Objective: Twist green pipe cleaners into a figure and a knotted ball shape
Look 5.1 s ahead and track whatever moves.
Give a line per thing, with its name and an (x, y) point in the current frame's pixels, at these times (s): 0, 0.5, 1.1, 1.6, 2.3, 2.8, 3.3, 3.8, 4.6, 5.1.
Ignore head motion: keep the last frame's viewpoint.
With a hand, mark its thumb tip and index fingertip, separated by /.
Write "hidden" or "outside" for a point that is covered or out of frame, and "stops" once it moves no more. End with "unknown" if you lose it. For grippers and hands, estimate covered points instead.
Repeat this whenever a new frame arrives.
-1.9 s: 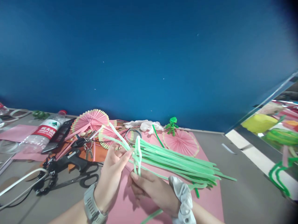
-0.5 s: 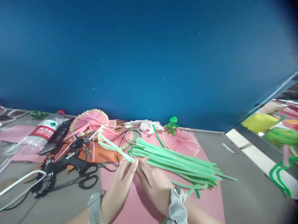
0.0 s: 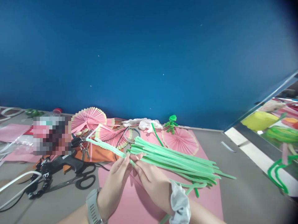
twisted light green pipe cleaners: (125, 156) (124, 164) (137, 177) (140, 171) (138, 166) (135, 161) (140, 166) (137, 166) (139, 166) (144, 163)
left hand: (127, 166)/(131, 156) (133, 161)/(135, 163) (145, 174)/(146, 189) (138, 165)/(131, 182) (135, 164)/(137, 174) unknown
right hand: (139, 166)/(133, 172) (139, 169)/(137, 169) (153, 177)/(148, 183) (146, 170)/(141, 170) (140, 160)/(143, 173) (143, 163)/(138, 159) (143, 167)/(143, 174) (140, 162)/(141, 172) (142, 161)/(141, 177) (140, 171)/(136, 180)

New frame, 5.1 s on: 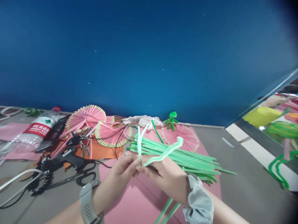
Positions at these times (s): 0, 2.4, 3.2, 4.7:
twisted light green pipe cleaners: (143, 159) (159, 159) (161, 160) (150, 153)
left hand: (140, 160)/(140, 173) (138, 164)/(134, 182) (133, 159)/(133, 177) (140, 169)/(142, 182)
right hand: (140, 167)/(136, 176) (141, 166)/(142, 167) (147, 165)/(147, 166) (143, 157)/(147, 168)

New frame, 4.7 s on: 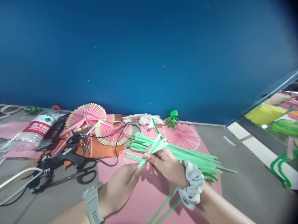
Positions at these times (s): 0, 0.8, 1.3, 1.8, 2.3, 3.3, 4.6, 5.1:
twisted light green pipe cleaners: (151, 151) (151, 160) (150, 155) (151, 154) (152, 153) (156, 153) (146, 163) (143, 174)
left hand: (141, 167)/(142, 181) (139, 165)/(134, 181) (140, 168)/(141, 173) (134, 166)/(138, 173) (133, 165)/(134, 173) (136, 162)/(133, 181) (145, 167)/(149, 173) (141, 168)/(137, 184)
right hand: (144, 155)/(147, 167) (152, 158)/(153, 157) (156, 140)/(156, 153) (160, 135)/(164, 150) (169, 127)/(172, 143) (162, 162)/(149, 142) (146, 164)/(143, 163) (148, 171)/(148, 171)

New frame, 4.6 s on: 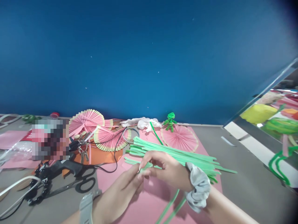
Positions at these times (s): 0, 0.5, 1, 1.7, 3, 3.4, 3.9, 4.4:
twisted light green pipe cleaners: (144, 168) (141, 179) (142, 179) (139, 189) (149, 159) (150, 149) (148, 154) (142, 152)
left hand: (143, 172)/(148, 178) (139, 173)/(135, 190) (141, 174)/(138, 191) (141, 177)/(138, 194) (135, 170)/(135, 179) (130, 162)/(135, 168) (135, 163)/(137, 169) (134, 161)/(135, 161)
right hand: (143, 169)/(141, 168) (145, 176)/(146, 176) (147, 166)/(151, 171) (149, 175)/(153, 180) (163, 142)/(167, 152) (167, 132)/(172, 144) (161, 137)/(165, 148) (150, 153)/(149, 147)

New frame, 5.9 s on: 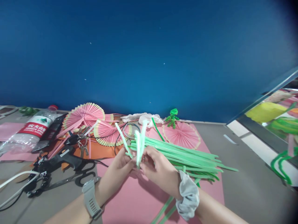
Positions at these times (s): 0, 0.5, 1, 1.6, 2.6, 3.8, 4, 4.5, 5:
twisted light green pipe cleaners: (138, 149) (138, 154) (134, 151) (135, 152) (140, 153) (137, 160) (138, 159) (143, 158) (141, 155)
left hand: (139, 157)/(138, 152) (136, 155)/(136, 155) (142, 165)/(145, 163) (136, 160)/(142, 155) (137, 159)/(139, 162) (137, 161)/(143, 162) (137, 162)/(141, 170) (134, 161)/(141, 158) (136, 163)/(142, 164)
right hand: (143, 163)/(141, 162) (145, 158)/(142, 158) (144, 160)/(145, 160) (143, 153)/(142, 156) (138, 171)/(140, 168) (136, 179)/(137, 171) (135, 184)/(137, 176) (138, 173)/(142, 168) (140, 171)/(145, 169)

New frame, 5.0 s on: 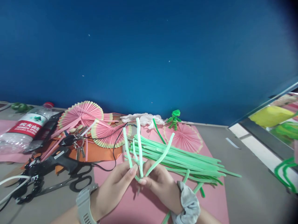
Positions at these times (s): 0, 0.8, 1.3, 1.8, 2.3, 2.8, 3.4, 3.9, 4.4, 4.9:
twisted light green pipe cleaners: (141, 161) (143, 162) (145, 159) (145, 170) (141, 160) (141, 173) (134, 161) (163, 197) (159, 165) (154, 159)
left hand: (136, 169)/(143, 170) (138, 171)/(142, 174) (138, 167)/(142, 162) (136, 165)/(141, 169) (142, 174)/(144, 173) (138, 174)/(140, 156) (132, 163)/(136, 153) (150, 194)/(166, 203) (140, 174)/(147, 175) (142, 178)/(142, 195)
right hand: (141, 179)/(146, 176) (144, 167)/(144, 170) (146, 167)/(144, 166) (148, 168)/(147, 177) (141, 172)/(144, 177) (138, 181)/(131, 174) (138, 174)/(141, 160) (138, 200)/(135, 197) unknown

